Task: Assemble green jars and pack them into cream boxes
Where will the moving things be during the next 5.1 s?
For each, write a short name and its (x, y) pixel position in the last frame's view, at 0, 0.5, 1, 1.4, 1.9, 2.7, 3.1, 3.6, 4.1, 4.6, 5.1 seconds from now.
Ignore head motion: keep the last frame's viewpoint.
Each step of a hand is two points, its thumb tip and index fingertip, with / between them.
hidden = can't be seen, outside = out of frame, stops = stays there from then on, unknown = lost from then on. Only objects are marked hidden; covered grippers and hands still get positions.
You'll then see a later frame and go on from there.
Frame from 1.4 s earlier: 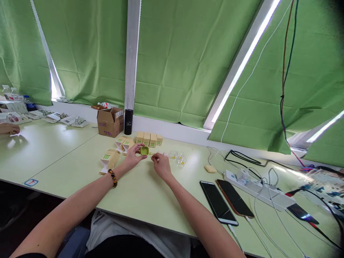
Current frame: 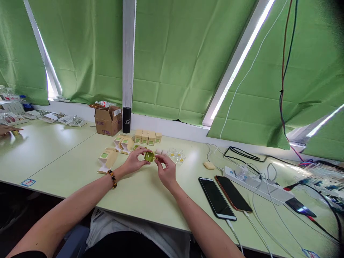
left hand: (151, 162)/(152, 152) (153, 166)/(154, 155) (153, 168)/(154, 156) (154, 169)/(156, 157) (154, 168)/(156, 157) (154, 167)/(154, 150) (148, 155)/(149, 155) (150, 156)/(149, 158) (149, 155)/(148, 158) (148, 155)/(147, 157) (143, 151)/(144, 152)

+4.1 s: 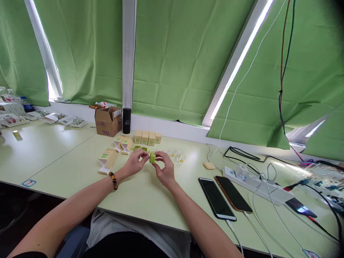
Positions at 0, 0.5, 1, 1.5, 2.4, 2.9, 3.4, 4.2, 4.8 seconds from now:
left hand: (149, 156)/(148, 158) (148, 155)/(147, 158) (143, 151)/(144, 152) (151, 163)/(153, 150) (150, 162)/(152, 152) (150, 162)/(152, 152) (149, 161)/(152, 152) (147, 155)/(146, 158) (149, 159)/(150, 148)

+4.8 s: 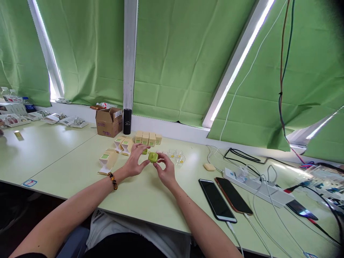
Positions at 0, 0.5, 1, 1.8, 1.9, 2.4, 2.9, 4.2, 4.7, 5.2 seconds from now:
green square jar cap: (153, 157) (150, 156) (145, 151) (147, 143) (150, 142) (151, 151) (151, 152) (154, 157) (151, 153) (152, 156)
white rounded inner jar: hidden hidden (159, 158) (164, 153) (164, 153) (161, 156) (161, 155) (158, 156) (155, 154) (155, 158)
left hand: (150, 160)/(151, 148) (149, 160)/(151, 152) (146, 156)/(146, 147) (148, 149)/(147, 139) (150, 148)/(148, 138) (150, 155)/(150, 148) (151, 157)/(151, 148) (152, 162)/(153, 152) (154, 158)/(152, 148) (153, 158)/(156, 160)
right hand: (155, 162)/(156, 154) (160, 160)/(160, 152) (161, 161)/(159, 155) (163, 156)/(165, 151) (163, 156)/(165, 151) (160, 159)/(162, 154) (159, 160)/(162, 153) (157, 158)/(160, 153) (155, 160)/(158, 154) (156, 162)/(154, 155)

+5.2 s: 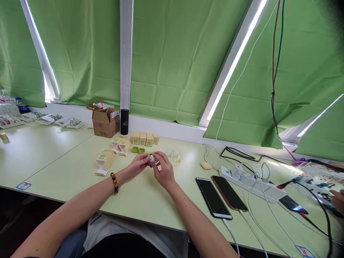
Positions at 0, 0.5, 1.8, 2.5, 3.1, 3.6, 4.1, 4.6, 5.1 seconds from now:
white rounded inner jar: (152, 158) (152, 158) (151, 158) (152, 156) hidden hidden (155, 158) (155, 157) (150, 151)
left hand: (151, 158)/(154, 160) (153, 158)/(156, 155) (154, 159)/(156, 156) (149, 154)/(154, 157) (151, 155)/(154, 160) (146, 151)/(151, 163) (148, 154)/(150, 171) (152, 162)/(153, 152) (149, 156)/(147, 148)
right hand: (153, 162)/(151, 155) (154, 162)/(150, 154) (153, 162)/(150, 152) (153, 161)/(156, 153) (154, 161)/(157, 152) (150, 163)/(152, 154) (152, 162)/(155, 155) (152, 160)/(156, 153) (181, 161)/(178, 155)

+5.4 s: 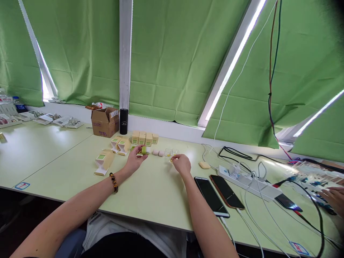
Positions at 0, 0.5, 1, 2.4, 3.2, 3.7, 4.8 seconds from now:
green square jar cap: (144, 150) (141, 148) (143, 149) (146, 151) (149, 154) (152, 155) (154, 155)
white rounded inner jar: (148, 150) (145, 148) (146, 148) (150, 152) (152, 156) hidden hidden
clear square jar shell: (173, 159) (163, 158) (159, 163) (155, 157) stops
left hand: (149, 155)/(145, 147) (146, 152)/(142, 145) (147, 153)/(143, 146) (149, 157)/(148, 146) (150, 161)/(152, 149) (150, 161)/(151, 148) (153, 161)/(148, 152)
right hand: (171, 157)/(171, 159) (169, 151)/(163, 159) (168, 152)/(159, 161) (154, 162)/(155, 151) (152, 162)/(156, 153) (152, 161)/(156, 153) (152, 160)/(159, 153)

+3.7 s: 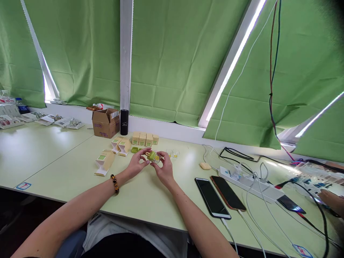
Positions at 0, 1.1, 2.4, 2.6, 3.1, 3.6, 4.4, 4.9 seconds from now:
green square jar cap: (152, 156) (154, 156) (153, 154) (154, 155) (156, 152) (159, 154) (155, 159) (152, 162)
clear square jar shell: (155, 158) (156, 158) (154, 157) (154, 157) (157, 156) (161, 156) (156, 163) (152, 166)
left hand: (150, 162)/(151, 149) (154, 162)/(149, 153) (151, 156)/(150, 151) (151, 158)/(150, 153) (149, 156)/(150, 152) (148, 156)/(149, 152) (150, 162)/(151, 157) (148, 163)/(149, 159)
right hand: (153, 162)/(157, 154) (153, 161)/(160, 154) (149, 163)/(156, 150) (150, 162)/(156, 151) (160, 157)/(158, 151) (165, 153)/(158, 151) (150, 166)/(157, 158) (151, 168)/(153, 158)

